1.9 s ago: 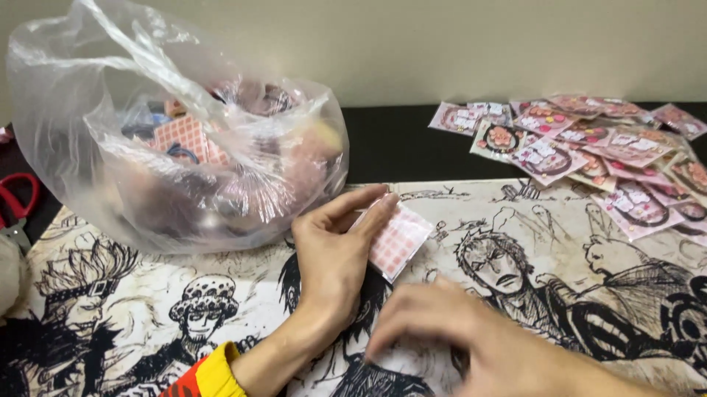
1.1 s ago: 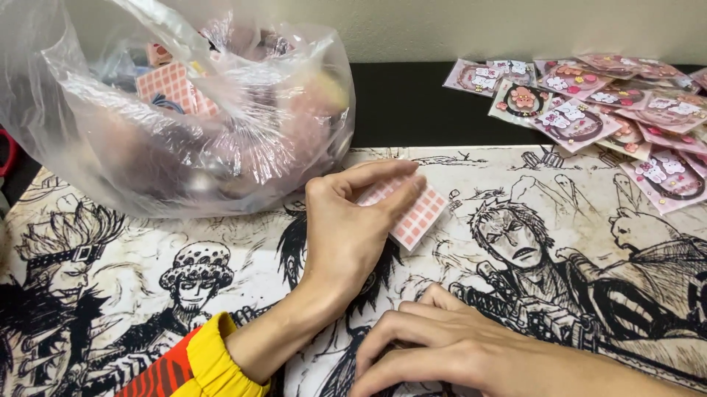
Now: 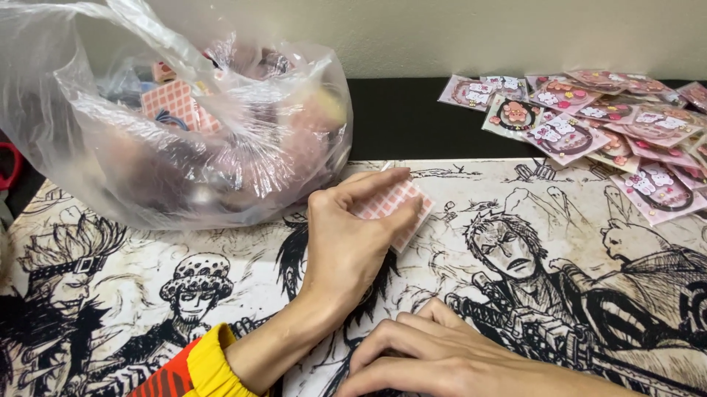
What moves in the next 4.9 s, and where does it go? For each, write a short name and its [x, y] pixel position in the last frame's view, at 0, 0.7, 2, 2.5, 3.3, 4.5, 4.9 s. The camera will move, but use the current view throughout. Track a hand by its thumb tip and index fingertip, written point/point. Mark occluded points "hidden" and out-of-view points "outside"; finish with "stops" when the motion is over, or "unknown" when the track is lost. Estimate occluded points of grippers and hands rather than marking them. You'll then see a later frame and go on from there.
pink checkered packet with bunny print: [398, 212] [425, 220] [431, 209] [442, 205] [442, 194] stops
brown hair tie: hidden [446, 193] [426, 192] [429, 191] [431, 182] [429, 187] [429, 188]
left hand: [423, 199]/[412, 171] [444, 203]/[444, 199] [414, 185]/[410, 141] [418, 189]/[411, 145] [413, 182]/[409, 154] stops
right hand: outside/[342, 394] [479, 206]/[470, 192] [468, 193]/[445, 189] [464, 192]/[443, 191] [480, 182]/[456, 179] [465, 196]/[442, 196] [459, 201]/[435, 203]

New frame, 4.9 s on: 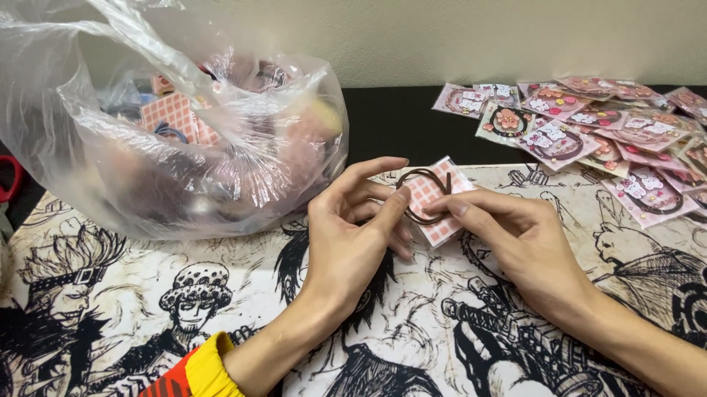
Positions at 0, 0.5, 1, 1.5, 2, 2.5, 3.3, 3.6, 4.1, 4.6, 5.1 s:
pink checkered packet with bunny print: [440, 202] [436, 197] [457, 187] [401, 120] [43, 105] [163, 112] stops
brown hair tie: [423, 196] [414, 192] [441, 183] [385, 117] [60, 111] [127, 102] hidden hidden hidden hidden hidden
pink checkered packet with bunny print: [556, 143] [556, 143] [556, 143] [556, 143] [556, 143] [556, 143] [552, 157] [453, 214] [389, 200] stops
clear plastic bag of hair accessories: [194, 138] [194, 138] [194, 138] [194, 138] [179, 143] [139, 128] [151, 136] stops
left hand: [411, 191]/[408, 163] [404, 191]/[404, 162] [415, 185]/[408, 153] outside [21, 39]/outside outside [221, 134]/[136, 138] [468, 243]/[467, 176] [402, 205]/[392, 153] [396, 206]/[393, 146] [399, 202]/[394, 153]
right hand: [452, 208]/[430, 210] [464, 196]/[437, 194] [497, 178]/[467, 174] [463, 101]/[420, 106] [104, 139]/[49, 84] [197, 117]/[163, 84] [520, 185]/[523, 155] [472, 237]/[459, 204] outside outside outside

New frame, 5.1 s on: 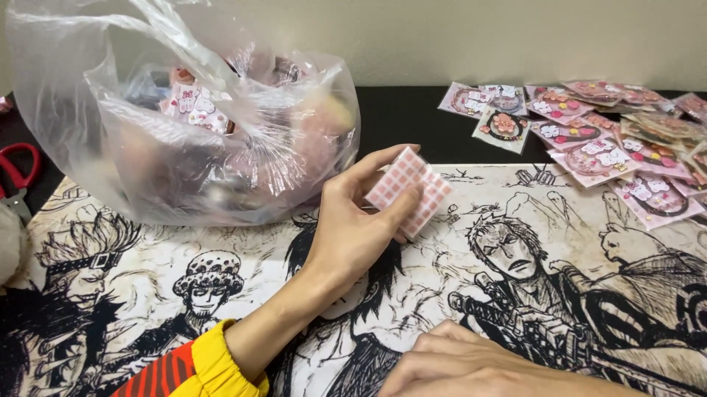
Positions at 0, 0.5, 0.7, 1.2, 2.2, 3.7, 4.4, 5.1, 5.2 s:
pink checkered packet with bunny print: [409, 193] [414, 185] [412, 177] [417, 176] [397, 184] [390, 180] stops
left hand: [418, 196]/[412, 148] [423, 191]/[419, 158] [420, 190]/[420, 155] [414, 185]/[416, 165] [409, 187]/[417, 156] [405, 189]/[420, 148] [404, 175]/[422, 151] [404, 172]/[417, 148] [408, 175]/[424, 157]
right hand: outside outside outside/[395, 395] outside outside outside/[396, 396] outside/[401, 395] outside [424, 396]/outside

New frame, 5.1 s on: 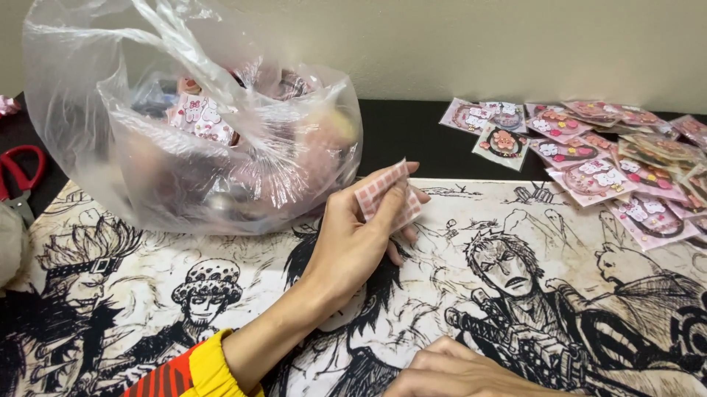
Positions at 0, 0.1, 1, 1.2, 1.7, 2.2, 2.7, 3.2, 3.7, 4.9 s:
pink checkered packet with bunny print: [388, 197] [390, 199] [398, 209] [396, 208] [392, 204] [395, 205] [397, 214] [397, 214] [394, 206] [400, 215]
left hand: [405, 189]/[418, 166] [408, 193]/[424, 174] [423, 201]/[434, 190] [422, 199]/[434, 190] [418, 194]/[432, 190] [421, 193]/[433, 195] [423, 199]/[433, 205] [422, 200]/[433, 202] [418, 191]/[433, 195] [426, 205]/[436, 203]
right hand: outside outside outside outside outside [461, 367]/outside outside outside outside [428, 358]/[396, 358]

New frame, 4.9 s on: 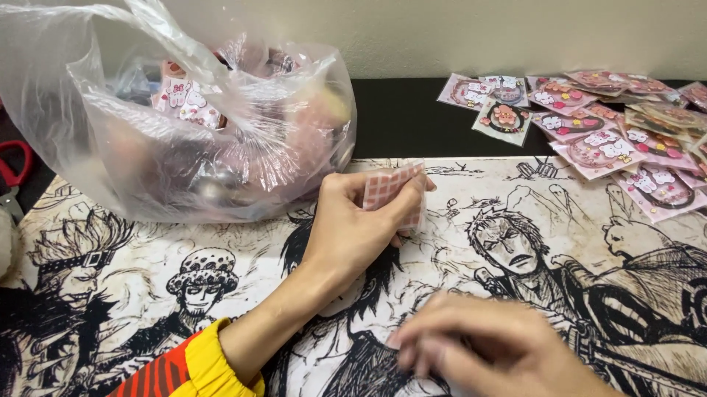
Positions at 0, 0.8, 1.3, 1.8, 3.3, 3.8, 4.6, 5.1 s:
pink checkered packet with bunny print: [395, 195] [414, 176] [423, 180] [441, 185] [462, 173] [461, 173] [456, 186] [438, 182]
left hand: [422, 184]/[432, 181] [437, 164]/[443, 187] [448, 171]/[451, 158] [470, 203]/[460, 156] [456, 188]/[427, 112] [450, 203]/[421, 114] [451, 202]/[438, 125] [426, 167]/[428, 153]
right hand: [427, 341]/[395, 342] [436, 210]/[441, 147] [467, 180]/[471, 143] [482, 172]/[449, 176] [499, 152]/[488, 134] [493, 154]/[467, 164] [474, 169]/[462, 173] [472, 170]/[452, 175]

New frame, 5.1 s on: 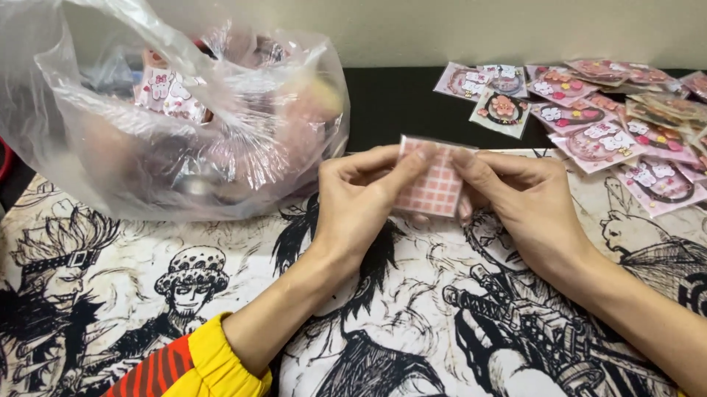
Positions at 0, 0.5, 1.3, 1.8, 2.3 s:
pink checkered packet with bunny print: [432, 178] [411, 159] [420, 185] [437, 216] [423, 192]
purple hair tie: hidden [366, 347] [368, 325] [411, 236] [440, 176]
left hand: [420, 162]/[422, 148] [408, 146]/[411, 144] [424, 166]/[420, 124] [459, 191]/[460, 175] [434, 170]/[435, 147]
right hand: [467, 165]/[447, 170] outside outside [471, 197]/[450, 251] [490, 172]/[464, 186]

